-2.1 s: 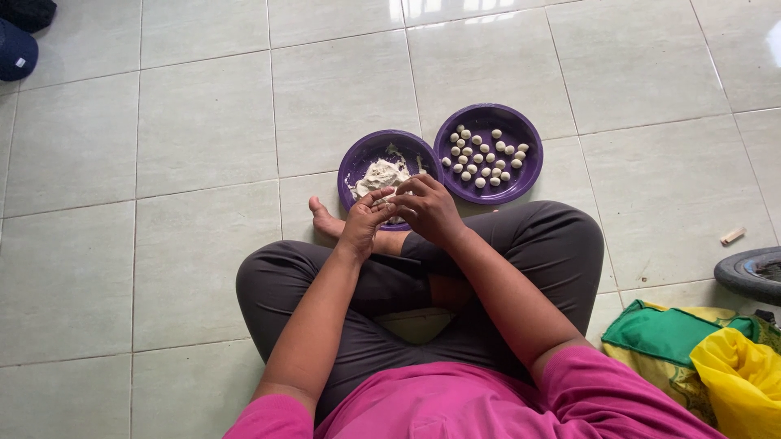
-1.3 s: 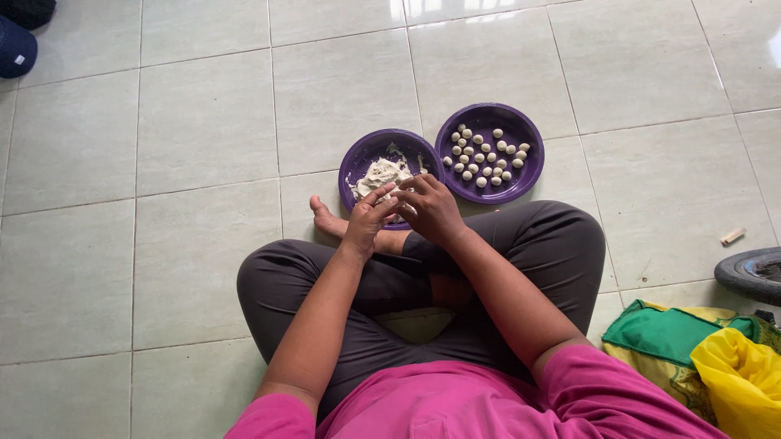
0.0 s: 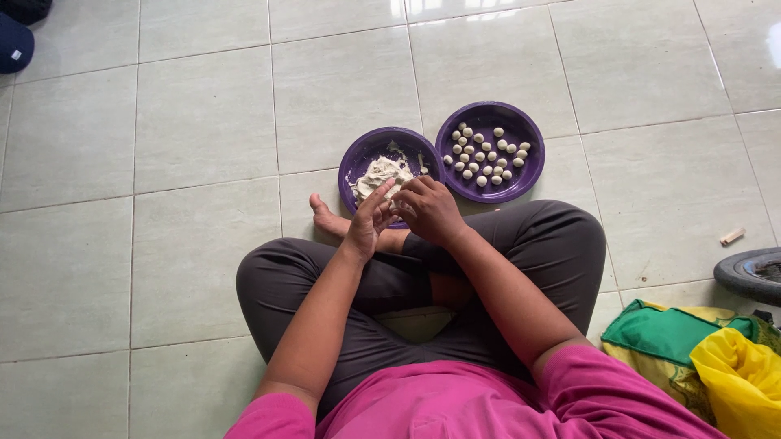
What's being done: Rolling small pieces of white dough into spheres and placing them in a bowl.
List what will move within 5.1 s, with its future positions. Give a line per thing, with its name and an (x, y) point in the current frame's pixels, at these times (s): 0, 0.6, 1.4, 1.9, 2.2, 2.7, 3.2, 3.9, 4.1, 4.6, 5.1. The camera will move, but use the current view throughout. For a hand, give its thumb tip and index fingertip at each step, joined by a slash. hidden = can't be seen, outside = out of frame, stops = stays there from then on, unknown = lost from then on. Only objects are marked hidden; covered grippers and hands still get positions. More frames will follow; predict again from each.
small white dough ball: (392, 202) (371, 220) (387, 223) (386, 228) (385, 231) (384, 236) (392, 234) (402, 232) (395, 234) (427, 235) hidden
left hand: (384, 186)/(393, 175) (344, 182)/(377, 173) (357, 186)/(390, 173) (378, 195)/(416, 183) (374, 194)/(413, 181) (322, 198)/(369, 168) (399, 225)/(387, 181) (394, 216)/(381, 180) (402, 220)/(390, 183) (428, 256)/(416, 194) (398, 209)/(379, 180)
right hand: (397, 209)/(396, 200) (380, 221)/(377, 224) (399, 195)/(405, 165) (393, 215)/(398, 174) (384, 245)/(385, 192) (376, 250)/(381, 196) (423, 194)/(417, 168) (443, 192)/(412, 172) (424, 207)/(402, 186) (458, 180)/(443, 157) (431, 212)/(415, 186)

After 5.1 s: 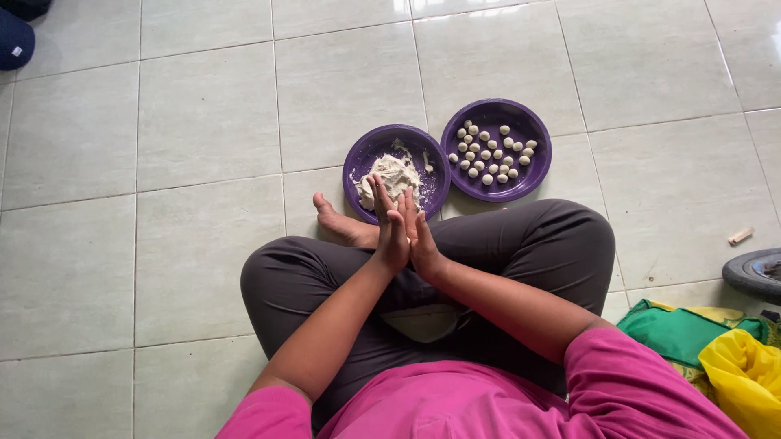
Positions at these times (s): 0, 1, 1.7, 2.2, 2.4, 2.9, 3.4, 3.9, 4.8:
left hand: (398, 207)/(379, 178) (409, 215)/(406, 192) (380, 220)/(390, 181) (391, 204)/(316, 201) (388, 212)/(330, 189) (393, 209)/(398, 184) (390, 214)/(395, 182) (394, 220)/(402, 185) (400, 221)/(403, 191)
right hand: (431, 210)/(415, 185) (431, 223)/(433, 168) (421, 204)/(423, 166) (408, 225)/(400, 188) (409, 235)/(401, 188) (417, 223)/(425, 172) (410, 230)/(414, 181) (428, 206)/(430, 168) (434, 211)/(430, 176)

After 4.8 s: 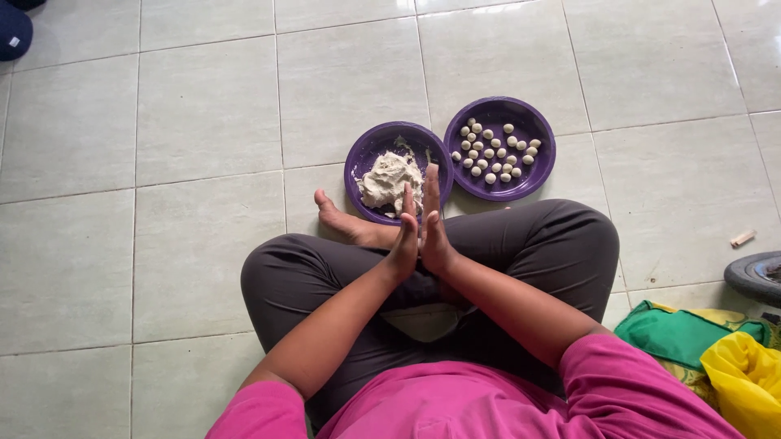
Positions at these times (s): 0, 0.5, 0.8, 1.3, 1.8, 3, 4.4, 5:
left hand: (402, 216)/(405, 186) (408, 222)/(412, 186) (392, 211)/(399, 175) (405, 218)/(409, 185) (412, 222)/(413, 192) (391, 209)/(401, 180) (414, 237)/(410, 182) (403, 219)/(404, 175)
right hand: (437, 206)/(433, 172) (441, 205)/(434, 173) (422, 218)/(415, 187) (424, 212)/(424, 181) (432, 205)/(429, 176) (436, 206)/(435, 174) (433, 223)/(426, 179) (444, 220)/(441, 168)

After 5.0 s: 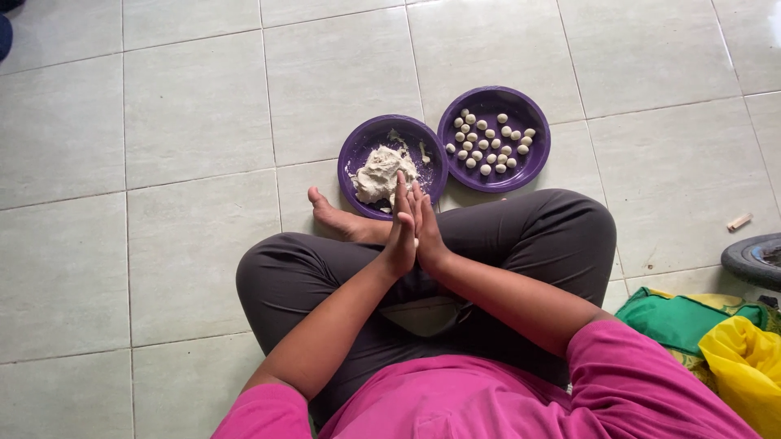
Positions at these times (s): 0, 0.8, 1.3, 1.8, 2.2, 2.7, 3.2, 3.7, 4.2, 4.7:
small white dough ball: (416, 241) (419, 237) (421, 240) (420, 240) (416, 239) (413, 230) (413, 225) (412, 221) stops
left hand: (397, 216)/(397, 171) (407, 204)/(409, 180) (409, 205)/(414, 184) (409, 197)/(414, 181) (403, 192)/(408, 182) (395, 188)/(400, 174) (400, 188)/(404, 174) (411, 188)/(410, 175) (398, 184)/(406, 174) (401, 187)/(406, 180)
right hand: (439, 217)/(434, 164) (440, 205)/(434, 162) (440, 206)/(434, 163) (436, 211)/(431, 160) (424, 214)/(418, 175) (430, 193)/(424, 164) (426, 190)/(421, 167) (415, 195)/(414, 169) (412, 196)/(417, 165) (417, 215)/(415, 167)

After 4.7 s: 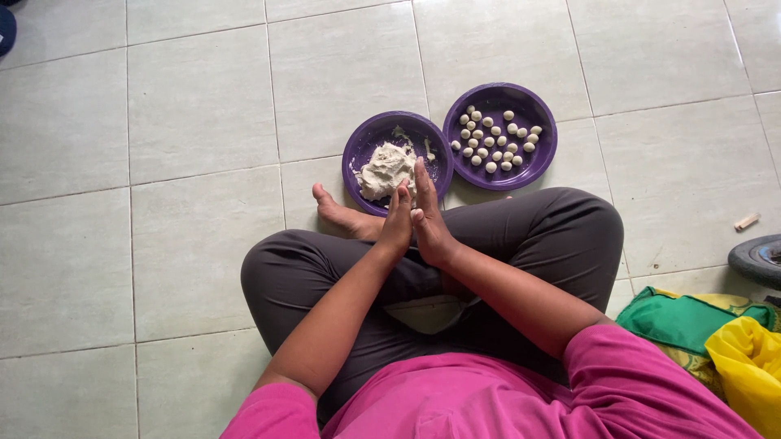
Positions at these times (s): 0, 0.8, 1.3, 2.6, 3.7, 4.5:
left hand: (402, 185)/(407, 177) (397, 189)/(410, 171) (411, 201)/(420, 170) (386, 194)/(398, 166) (409, 206)/(437, 194) (371, 199)/(408, 163)
right hand: (417, 212)/(415, 165) (415, 197)/(416, 162) (432, 174)/(438, 145) (407, 193)/(420, 156) (434, 187)/(438, 139) (422, 182)/(427, 152)

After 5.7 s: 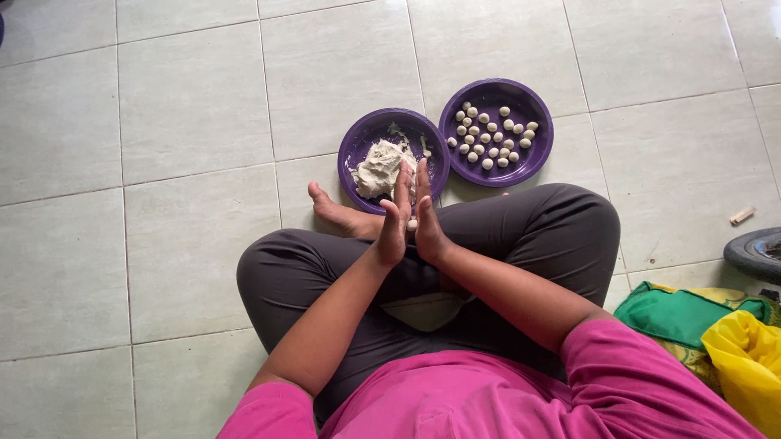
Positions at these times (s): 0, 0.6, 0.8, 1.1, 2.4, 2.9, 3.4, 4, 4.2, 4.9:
left hand: (377, 206)/(403, 162) (390, 206)/(403, 172) (331, 191)/(342, 177) (387, 200)/(397, 171) (407, 201)/(415, 173) (403, 202)/(418, 177) (394, 191)/(415, 174) (400, 195)/(416, 171) (394, 191)/(411, 167) (401, 193)/(419, 180)
right hand: (428, 207)/(424, 164) (422, 216)/(425, 161) (413, 219)/(409, 177) (413, 252)/(411, 181) (421, 220)/(427, 164) (421, 238)/(425, 175) (420, 237)/(421, 173) (427, 194)/(429, 155) (411, 212)/(414, 170) (422, 218)/(425, 163)

